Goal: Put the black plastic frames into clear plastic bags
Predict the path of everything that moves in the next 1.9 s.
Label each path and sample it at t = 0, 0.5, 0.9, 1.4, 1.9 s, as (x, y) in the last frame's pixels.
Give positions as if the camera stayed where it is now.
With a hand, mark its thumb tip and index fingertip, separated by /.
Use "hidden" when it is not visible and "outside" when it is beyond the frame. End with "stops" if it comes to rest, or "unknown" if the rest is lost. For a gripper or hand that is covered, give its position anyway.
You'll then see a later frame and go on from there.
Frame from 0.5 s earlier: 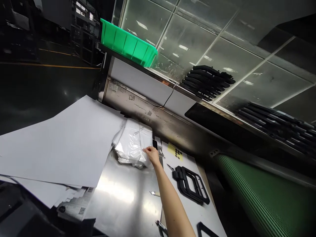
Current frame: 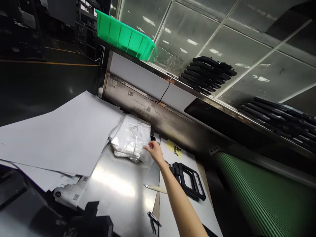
black plastic frame: hidden hidden (139, 165) (132, 166) outside
clear plastic bag: (144, 153) (141, 154) (141, 162) (169, 157) (143, 185)
right hand: (145, 145)/(146, 143) (143, 149)/(142, 149) (143, 150)/(141, 149) (187, 148)/(181, 147) (158, 200)/(157, 209)

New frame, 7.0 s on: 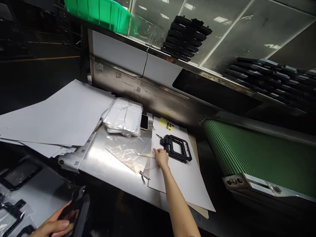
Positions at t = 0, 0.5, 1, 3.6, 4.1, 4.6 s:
black plastic frame: hidden hidden (88, 213) outside outside outside
clear plastic bag: (129, 153) (130, 156) (112, 168) outside outside outside
right hand: (156, 148)/(157, 147) (152, 143)/(154, 143) (110, 172)/(114, 171) unknown

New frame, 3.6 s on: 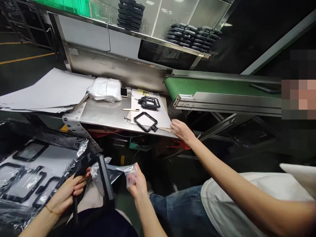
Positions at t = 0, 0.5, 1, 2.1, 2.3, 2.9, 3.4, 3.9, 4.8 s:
black plastic frame: (94, 194) (116, 199) (122, 201) (102, 221) (99, 224) (101, 223) (100, 234) (105, 233) (114, 215)
clear plastic bag: (113, 175) (128, 165) (123, 190) (134, 177) (140, 196) (127, 196) (119, 201) (116, 202) (116, 214)
left hand: (85, 175)/(88, 169) (114, 177)/(114, 180) (116, 181)/(114, 183) (114, 187)/(114, 190) (111, 189)/(112, 184) (112, 182)/(112, 191) (107, 185)/(110, 190) (99, 192)/(99, 198) (96, 196)/(96, 205)

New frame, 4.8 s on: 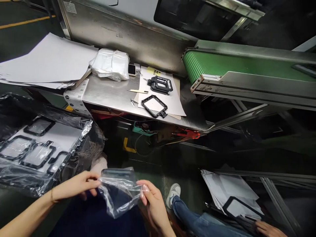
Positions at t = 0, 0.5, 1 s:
black plastic frame: (118, 194) (127, 184) (103, 146)
clear plastic bag: (119, 191) (131, 171) (102, 142)
left hand: (100, 176)/(101, 183) (122, 163)/(124, 164) unknown
right hand: (142, 185)/(135, 186) (137, 205)/(134, 201) (117, 142)/(118, 140)

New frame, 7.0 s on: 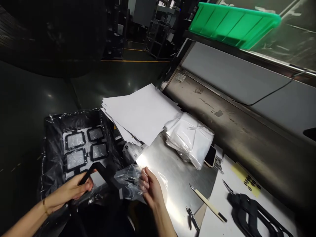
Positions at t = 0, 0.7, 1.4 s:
black plastic frame: (96, 197) (84, 214) (78, 227)
clear plastic bag: (131, 183) (120, 195) (95, 200)
left hand: (95, 179)/(98, 180) (94, 185)/(100, 177) (68, 197)/(64, 219)
right hand: (145, 166)/(144, 176) (111, 212)/(104, 206) (100, 215)/(91, 214)

